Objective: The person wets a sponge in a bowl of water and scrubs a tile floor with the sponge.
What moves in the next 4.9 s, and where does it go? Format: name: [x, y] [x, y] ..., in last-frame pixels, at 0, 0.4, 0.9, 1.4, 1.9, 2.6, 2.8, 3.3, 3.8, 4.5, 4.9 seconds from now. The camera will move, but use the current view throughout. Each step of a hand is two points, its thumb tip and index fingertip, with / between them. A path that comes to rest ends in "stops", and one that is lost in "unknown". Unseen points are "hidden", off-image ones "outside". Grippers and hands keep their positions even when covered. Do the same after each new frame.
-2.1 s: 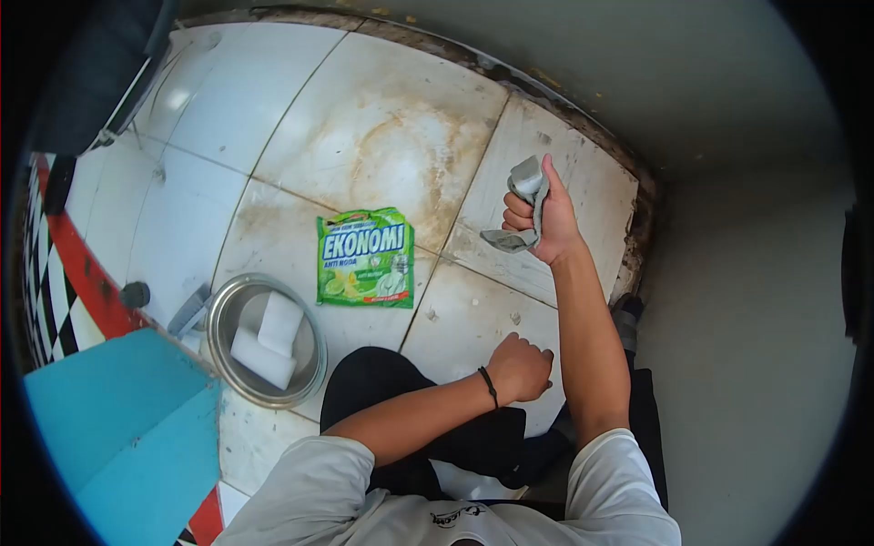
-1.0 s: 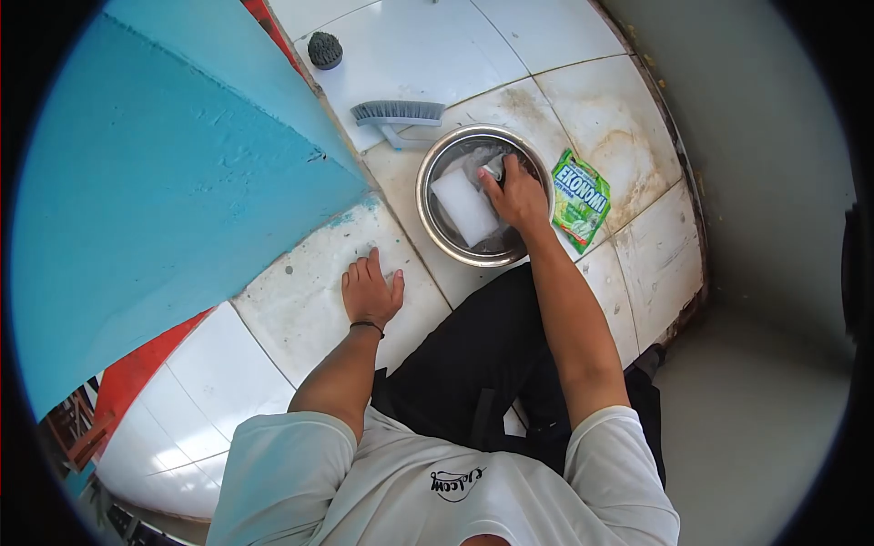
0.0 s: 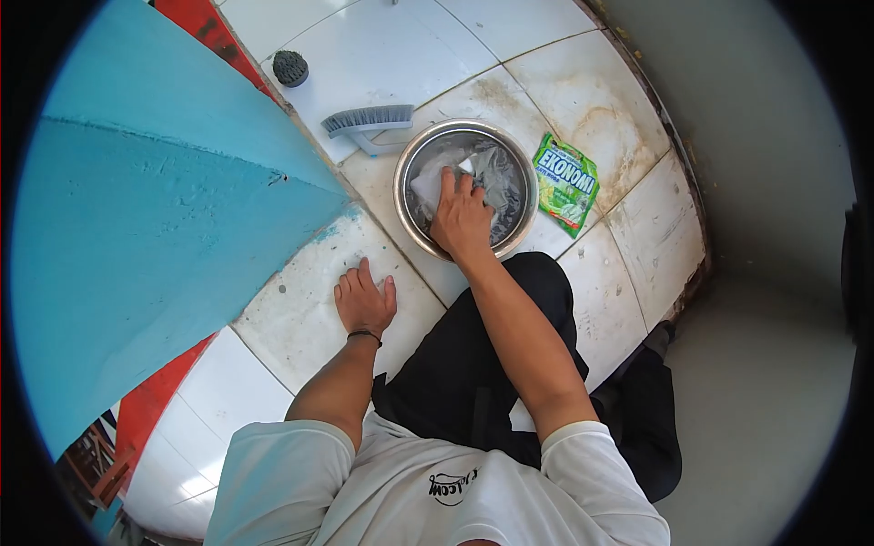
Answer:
white rectangular sponge: [440, 191] [467, 189] [458, 194] [462, 196] [452, 177] [631, 221] [668, 231] [677, 203] [666, 187] [674, 181] [687, 221]
left hand: [387, 278]/[362, 258] [388, 278]/[363, 258] [387, 278]/[363, 258] [385, 278]/[362, 259] [384, 277]/[362, 257] [674, 254]/[687, 221] [693, 291]/[709, 276] [687, 318]/[701, 307] [689, 310]/[703, 297] [687, 287]/[700, 271] [685, 282]/[698, 262]
right hand: [438, 213]/[451, 175] [473, 170]/[457, 167] [464, 160]/[455, 174] [448, 162]/[441, 175] [431, 170]/[437, 166] [606, 229]/[618, 208] [646, 239]/[658, 221] [654, 205]/[663, 190] [638, 189]/[646, 173] [644, 181]/[653, 167] [666, 228]/[676, 220]

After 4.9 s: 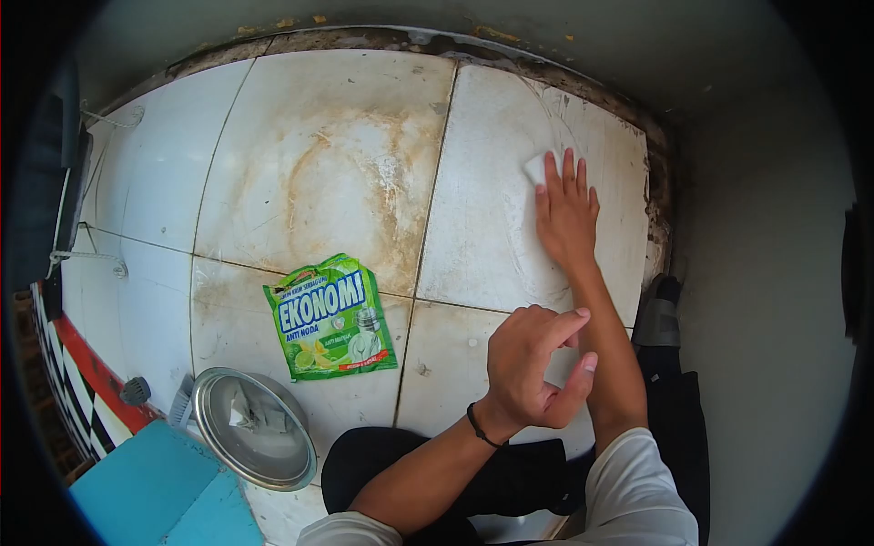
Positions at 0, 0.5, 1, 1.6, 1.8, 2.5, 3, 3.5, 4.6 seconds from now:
white rectangular sponge: [546, 172] [505, 69] [548, 166] [571, 204] [563, 203] [573, 268] [577, 216] [596, 210] [614, 127]
left hand: [583, 353]/[583, 310] [555, 333]/[532, 278] [560, 325]/[535, 271] [558, 312]/[526, 260] [551, 297]/[515, 246] [546, 292]/[502, 242] [527, 279]/[497, 238] [529, 279]/[503, 240] [540, 282]/[508, 241]
right hand: [542, 188]/[550, 155] [496, 73]/[514, 59] [528, 164]/[529, 121] [587, 155]/[619, 138] [565, 195]/[557, 155] [547, 286]/[590, 237] [533, 205]/[582, 172] [537, 190]/[593, 164] [565, 104]/[609, 97]

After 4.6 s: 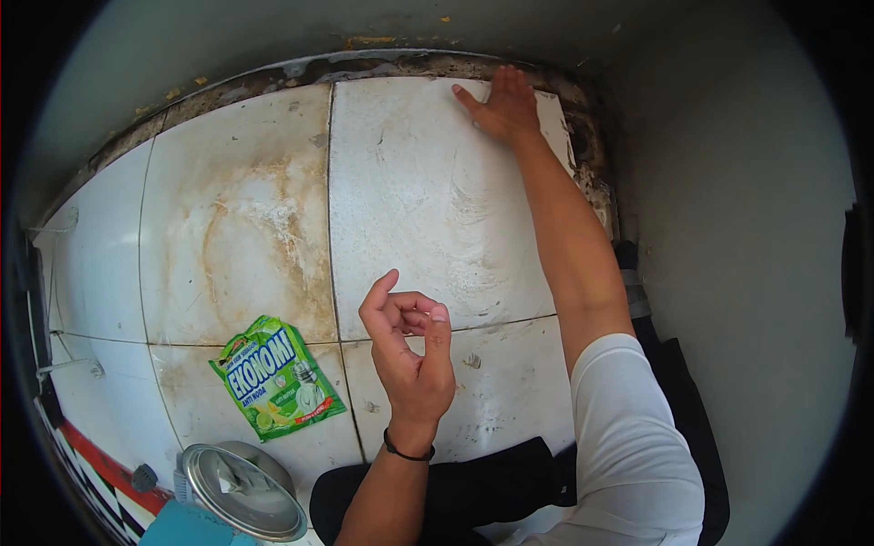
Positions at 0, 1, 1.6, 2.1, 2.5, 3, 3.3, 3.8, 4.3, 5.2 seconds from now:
white rectangular sponge: [497, 104] [499, 137] [460, 179] [396, 271] [406, 158] [521, 120] [434, 245] [448, 111] [469, 127] [312, 132]
left hand: [438, 309]/[394, 272] [441, 323]/[400, 282] [471, 346]/[432, 298] [480, 402]/[456, 343] [530, 414]/[510, 401] [543, 440]/[514, 434] [541, 440]/[514, 431] [542, 439]/[520, 428] [543, 452]/[517, 439] [522, 448]/[501, 431]
right hand: [453, 92]/[506, 68] [472, 129]/[519, 96] [450, 182]/[492, 127] [397, 289]/[421, 211] [389, 167]/[437, 109] [489, 101]/[542, 87] [387, 282]/[421, 200] [399, 110]/[451, 71] [448, 110]/[503, 81] [300, 145]/[336, 82]

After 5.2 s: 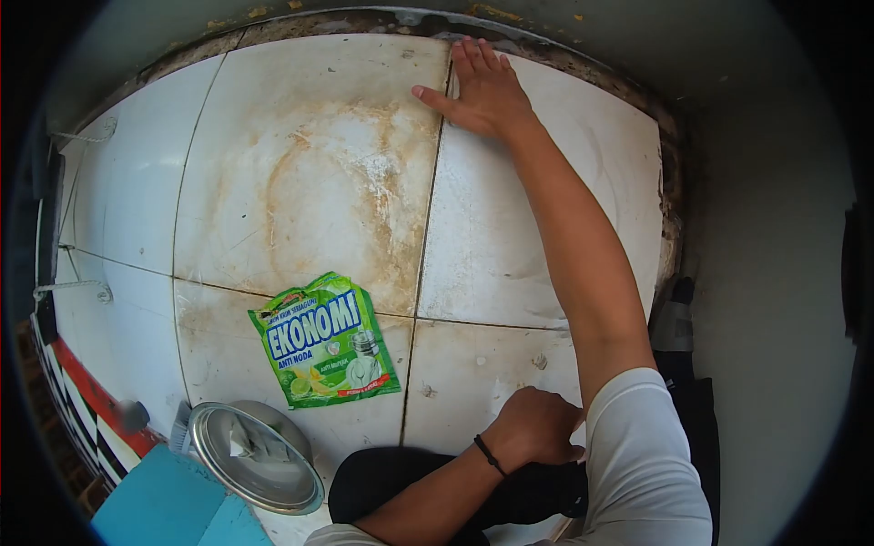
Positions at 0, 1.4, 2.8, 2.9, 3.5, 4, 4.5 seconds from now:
white rectangular sponge: [470, 85] [458, 114] [470, 102] [472, 123] [465, 132] [454, 170] [450, 194]
right hand: [415, 96]/[462, 43] [398, 135]/[448, 70] [416, 111]/[465, 53] [424, 142]/[470, 79] [411, 157]/[464, 97] [402, 229]/[448, 152] [396, 250]/[441, 175]

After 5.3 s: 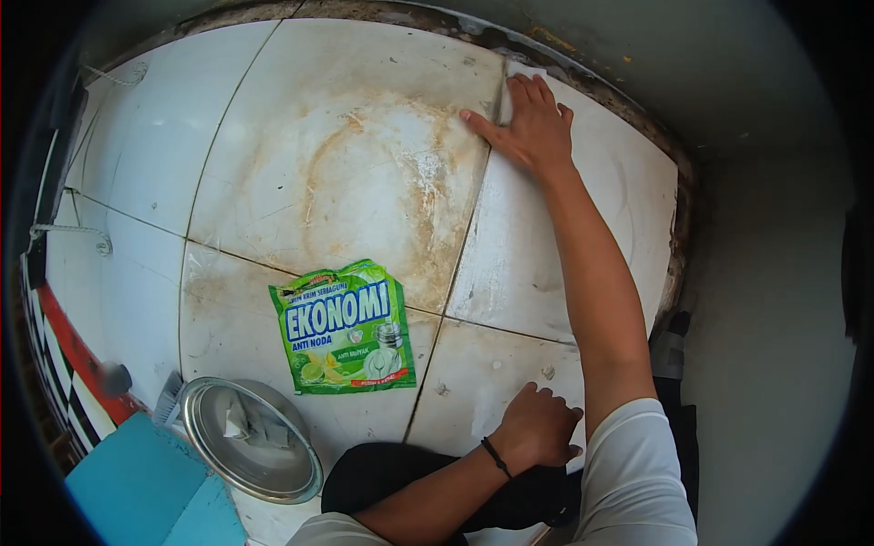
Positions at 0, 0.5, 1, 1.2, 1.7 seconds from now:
white rectangular sponge: [522, 98] [524, 254] [523, 84] [504, 138] [572, 156]
left hand: [569, 446]/[551, 434] [568, 478]/[547, 461] [569, 467]/[565, 435] [569, 465]/[562, 433] [574, 469]/[563, 444]
right hand: [463, 120]/[517, 79] [467, 301]/[515, 238] [470, 88]/[517, 51] [443, 146]/[496, 92] [512, 156]/[571, 120]

